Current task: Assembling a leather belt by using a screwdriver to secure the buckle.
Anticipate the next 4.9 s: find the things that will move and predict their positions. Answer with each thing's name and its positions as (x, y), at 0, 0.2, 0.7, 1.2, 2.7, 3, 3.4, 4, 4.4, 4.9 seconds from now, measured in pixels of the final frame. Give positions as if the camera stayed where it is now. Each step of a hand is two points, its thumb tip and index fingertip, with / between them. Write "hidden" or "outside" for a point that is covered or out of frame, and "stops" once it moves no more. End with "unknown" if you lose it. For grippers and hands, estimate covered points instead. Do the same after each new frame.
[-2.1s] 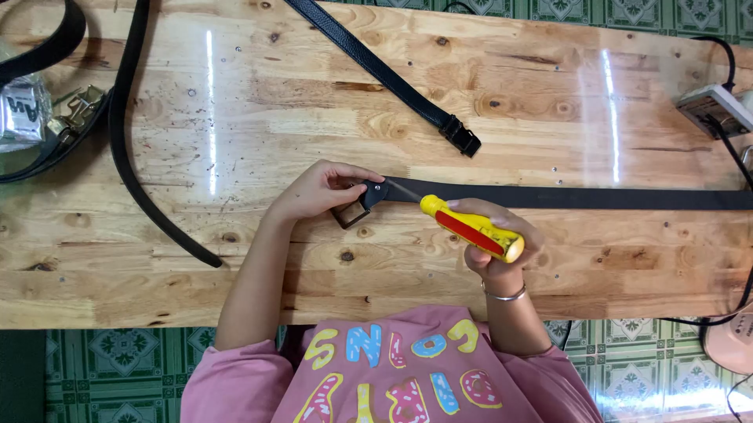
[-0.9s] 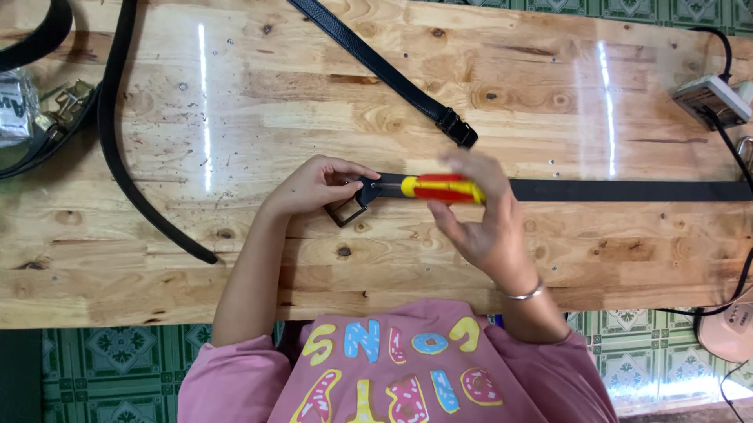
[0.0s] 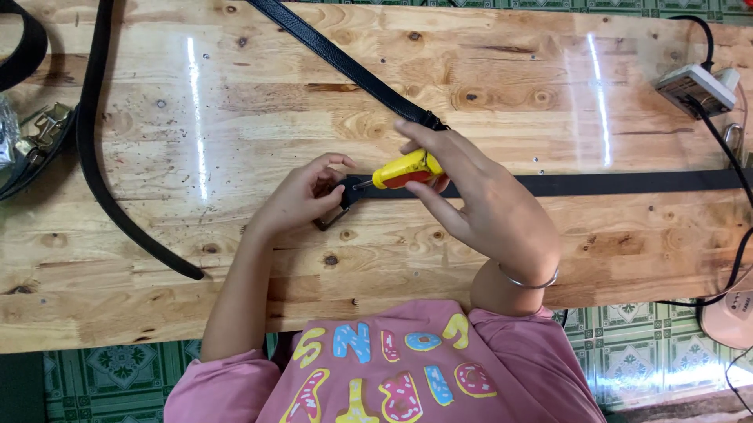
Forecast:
yellow and red screwdriver: (397, 173) (386, 171) (364, 168) (373, 166) (369, 160) (368, 164) (364, 169) (368, 167) stops
left hand: (344, 191)/(356, 168) (344, 188)/(354, 174) (353, 209)/(336, 175) (356, 198)/(349, 169) stops
right hand: (410, 186)/(398, 126) (397, 182)/(384, 148) (369, 186)/(349, 126) (364, 178)/(354, 138) (374, 173)/(355, 123) (368, 176)/(340, 126) (372, 185)/(344, 123) (355, 182)/(338, 134) (359, 178)/(338, 130) (354, 178)/(346, 131)

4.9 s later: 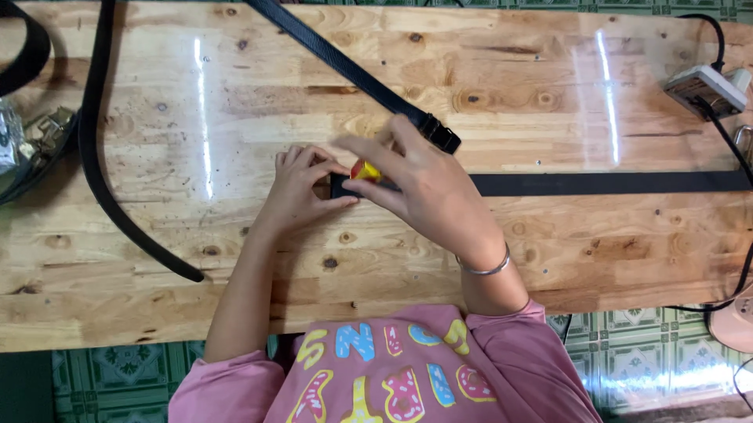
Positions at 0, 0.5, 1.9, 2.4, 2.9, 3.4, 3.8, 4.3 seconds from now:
yellow and red screwdriver: (365, 172) (370, 183) (363, 167) (368, 165) (357, 152) (365, 163) (363, 163) (353, 167)
right hand: (348, 184)/(340, 137) (372, 199)/(341, 144) (363, 183)/(344, 134) (349, 177)/(348, 145) (344, 160)/(337, 128) (338, 175)/(347, 144) (357, 171)/(344, 134) (356, 177)/(322, 124)

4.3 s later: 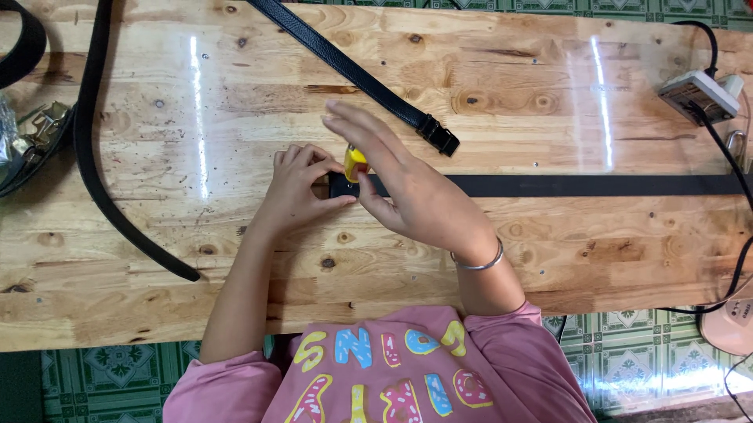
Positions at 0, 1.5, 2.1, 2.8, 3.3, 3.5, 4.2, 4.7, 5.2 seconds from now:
yellow and red screwdriver: (355, 165) (358, 163) (370, 152) (367, 162) (361, 157) (360, 165) (376, 151) (383, 175) (374, 168)
right hand: (358, 174)/(326, 121) (371, 169)/(325, 120) (347, 146)/(346, 125) (345, 171)/(331, 133) (336, 166)/(328, 130) (364, 175)/(329, 129) (343, 169)/(344, 132) (376, 184)/(386, 155) (350, 174)/(362, 146)

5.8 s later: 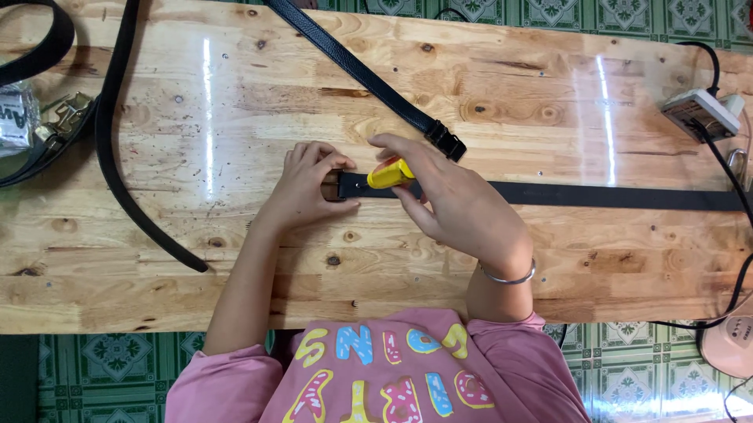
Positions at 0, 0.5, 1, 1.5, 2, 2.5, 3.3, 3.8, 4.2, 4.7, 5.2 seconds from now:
smooth black belt with silver pin buckle: (541, 194) (537, 195) (537, 192) (543, 189) (544, 190) (541, 193) (557, 205) (553, 202) (553, 202) (540, 200) (540, 200)
left hand: (356, 204)/(355, 171) (346, 202)/(348, 174) (339, 200)/(346, 173) (351, 199)/(346, 175) (341, 183)/(346, 169) (342, 185)/(351, 162) (334, 165)/(334, 159) (343, 181)/(350, 161) (342, 183)/(351, 151) (341, 183)/(343, 139) (344, 185)/(343, 137)
right hand: (400, 192)/(375, 143) (386, 184)/(362, 135) (391, 194)/(364, 155) (384, 186)/(361, 137) (378, 186)/(363, 145) (383, 181)/(361, 133) (403, 188)/(391, 155) (402, 191)/(386, 160) (394, 189)/(377, 160) (389, 192)/(373, 163) (383, 194)/(370, 165)

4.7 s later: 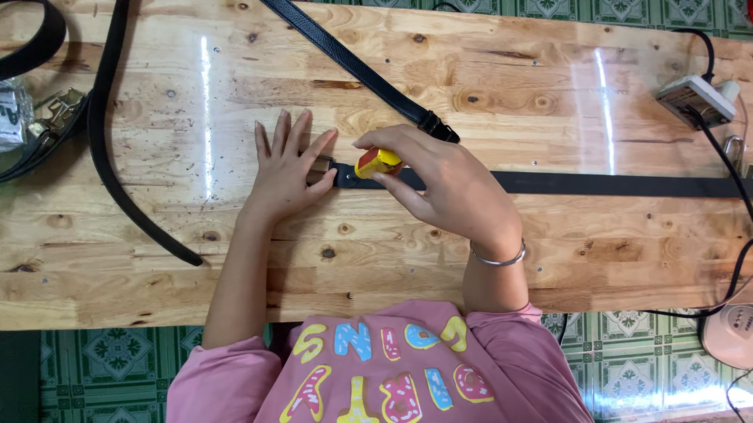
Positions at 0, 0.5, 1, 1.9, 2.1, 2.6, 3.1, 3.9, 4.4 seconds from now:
yellow and red screwdriver: (374, 163) (371, 164) (372, 165) (369, 170) (367, 165) (364, 135) (390, 148) (525, 134) (529, 138)
smooth black belt with silver pin buckle: (534, 183) (534, 183) (534, 183) (534, 183) (524, 180) (526, 177) (533, 180) (518, 171) (518, 171)
left hand: (334, 174)/(335, 130) (338, 176)/(335, 128) (342, 182)/(334, 125) (345, 186)/(336, 127) (360, 205)/(360, 168) (358, 186)/(347, 161) (353, 191)/(348, 167) (362, 151)/(364, 122) (445, 131)/(428, 100)
right hand: (376, 175)/(360, 146) (371, 176)/(357, 147) (376, 177)/(359, 148) (372, 180)/(355, 155) (371, 177)/(352, 143) (349, 140)/(349, 97) (376, 155)/(381, 129) (546, 134)/(552, 124) (559, 138)/(559, 132)

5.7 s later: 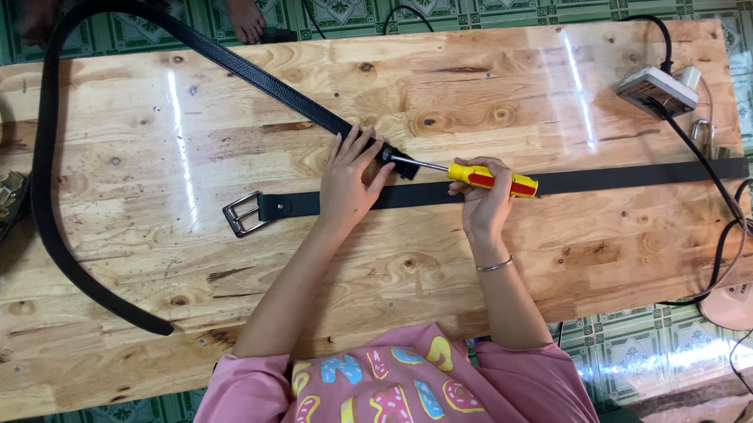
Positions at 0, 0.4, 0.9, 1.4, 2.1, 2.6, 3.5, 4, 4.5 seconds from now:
yellow and red screwdriver: (473, 176) (470, 178) (467, 179) (477, 192) (478, 197) (457, 212) (429, 235) (428, 233) (437, 225)
left hand: (395, 162)/(385, 140) (393, 163)/(383, 140) (393, 164)/(383, 141) (398, 171)/(389, 146) (395, 164)/(389, 148) (386, 159)/(388, 149) (371, 163)/(386, 145) stops
right hand: (492, 164)/(474, 166) (492, 169)/(473, 168) (490, 170)/(472, 167) (504, 173)/(480, 179) (495, 185)/(483, 187) (462, 205)/(455, 201) (407, 239)/(410, 222) (409, 235)/(411, 220) (423, 225)/(418, 213)

